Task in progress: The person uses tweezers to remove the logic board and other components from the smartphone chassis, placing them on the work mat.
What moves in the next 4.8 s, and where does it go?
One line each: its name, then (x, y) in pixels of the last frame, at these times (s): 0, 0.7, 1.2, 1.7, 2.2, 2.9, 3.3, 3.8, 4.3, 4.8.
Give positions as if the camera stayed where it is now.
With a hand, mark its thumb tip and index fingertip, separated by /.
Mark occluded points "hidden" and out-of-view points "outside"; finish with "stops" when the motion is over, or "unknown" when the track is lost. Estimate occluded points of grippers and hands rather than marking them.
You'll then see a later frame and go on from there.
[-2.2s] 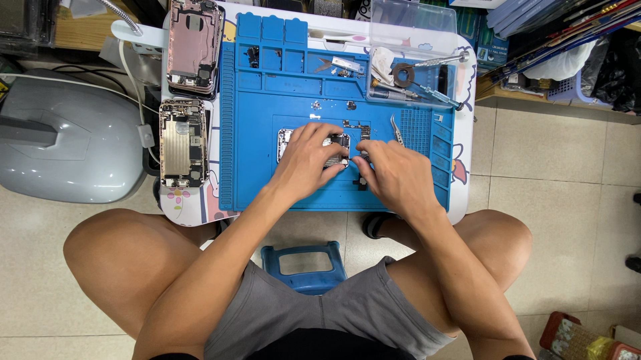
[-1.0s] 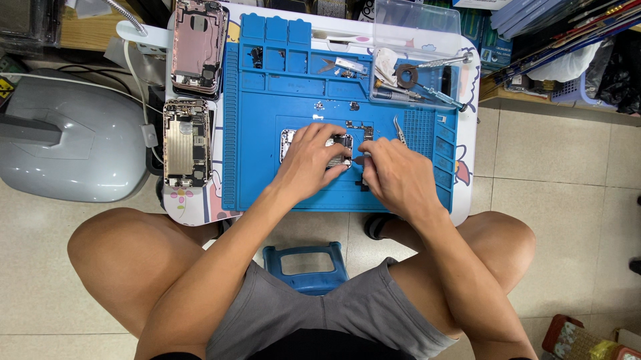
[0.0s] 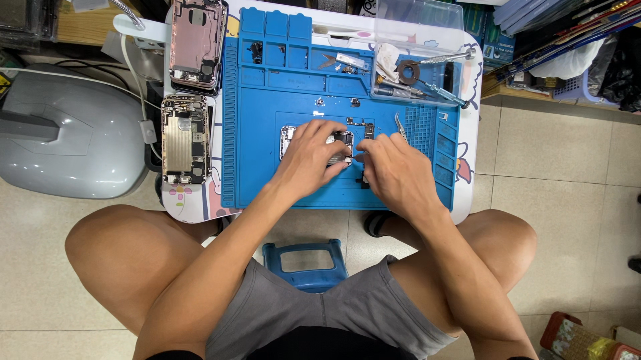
silver precision screwdriver: (363, 155) (366, 156) (364, 154) (426, 107) (452, 73) (446, 76) stops
curved metal tweezers: (403, 131) (403, 131) (403, 131) (403, 131) (403, 131) (403, 131) (413, 139) (400, 156) (365, 163) (362, 164)
right hand: (369, 154)/(362, 147) (371, 159)/(366, 151) (371, 156)/(365, 148) (436, 105)/(433, 100) (465, 79)/(462, 63) (440, 105)/(437, 104) (406, 142)/(411, 135) (394, 154)/(391, 151) (365, 163)/(367, 157) (365, 162)/(366, 159)

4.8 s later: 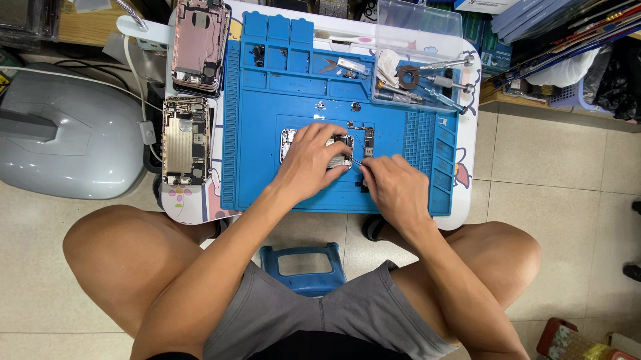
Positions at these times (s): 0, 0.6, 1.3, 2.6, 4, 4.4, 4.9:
curved metal tweezers: (366, 167) (366, 163) (364, 159) (414, 157) (383, 167) (386, 167) (361, 202)
tiny metal phone part: hidden hidden (349, 152) (340, 142) (351, 153) (351, 152) (326, 131)
left hand: (344, 167)/(346, 155) (344, 165)/(346, 151) (342, 144)/(345, 137) (339, 141)/(342, 133) (347, 150)/(348, 139) (347, 149)/(348, 140) (325, 131)/(325, 123)
right hand: (366, 166)/(366, 163) (371, 161)/(369, 158) (361, 158)/(361, 154) (388, 150)/(384, 148) (358, 158)/(362, 156) (361, 156)/(362, 156) (340, 181)/(337, 180)

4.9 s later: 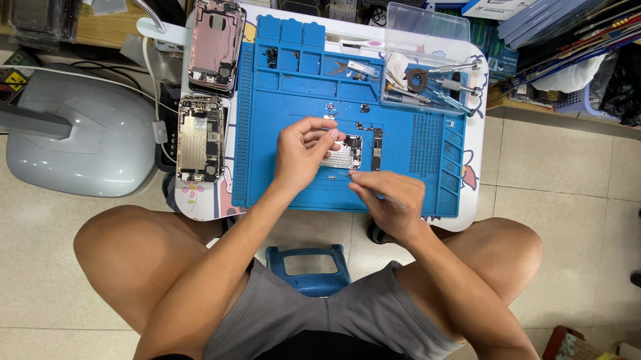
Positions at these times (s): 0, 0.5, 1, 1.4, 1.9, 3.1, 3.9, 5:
curved metal tweezers: (380, 193) (335, 205) (338, 213) (336, 215) (335, 208) (332, 207) (338, 206) (338, 204)
right hand: (352, 181)/(349, 179) (326, 205)/(319, 200) (322, 208)/(323, 203) (323, 211)/(322, 206) (322, 203)/(325, 201) (322, 202)/(322, 201) (327, 201)/(328, 201) (327, 198)/(326, 197)

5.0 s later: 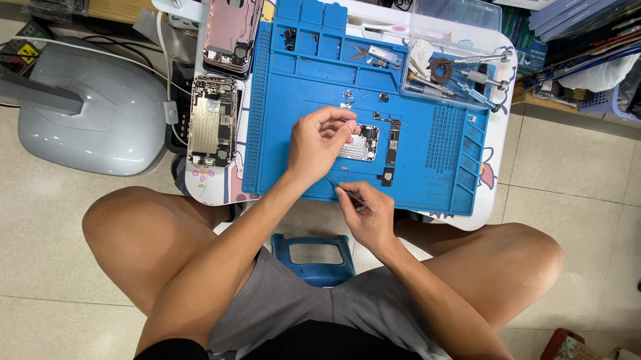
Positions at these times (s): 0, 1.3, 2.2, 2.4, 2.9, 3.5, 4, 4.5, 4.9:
curved metal tweezers: (350, 195) (352, 194) (349, 195) (375, 191) (394, 178) (392, 179) (391, 179) (339, 200) (339, 199)
tiny metal phone part: (356, 124) (356, 124) (357, 125) (357, 125) (365, 137) (366, 141) (366, 140) (349, 114) (352, 119)
left hand: (352, 125)/(356, 117) (353, 125)/(357, 118) (354, 126)/(357, 118) (355, 126)/(357, 117) (364, 136)/(367, 126) (364, 140)/(366, 130) (364, 141)/(365, 130) (348, 117)/(350, 107) (350, 122)/(352, 111)
right hand: (338, 188)/(338, 187) (340, 187)/(341, 185) (337, 190)/(337, 187) (358, 178)/(359, 180) (378, 163)/(382, 163) (376, 163)/(378, 161) (377, 164)/(378, 163) (334, 193)/(327, 192) (335, 193)/(328, 192)

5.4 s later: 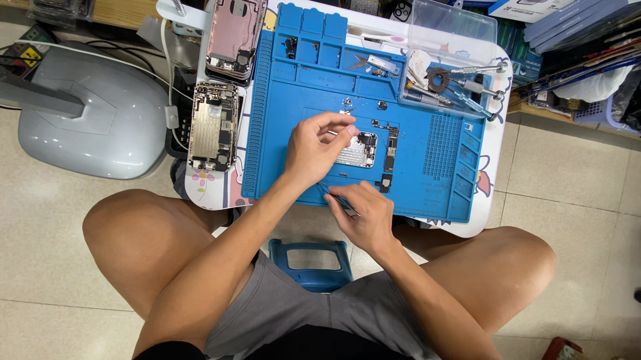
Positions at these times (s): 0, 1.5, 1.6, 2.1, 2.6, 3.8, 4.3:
right hand: (329, 194)/(327, 191) (334, 193)/(330, 191) (334, 192)/(331, 191) (337, 200)/(337, 202) (336, 197)/(335, 198) stops

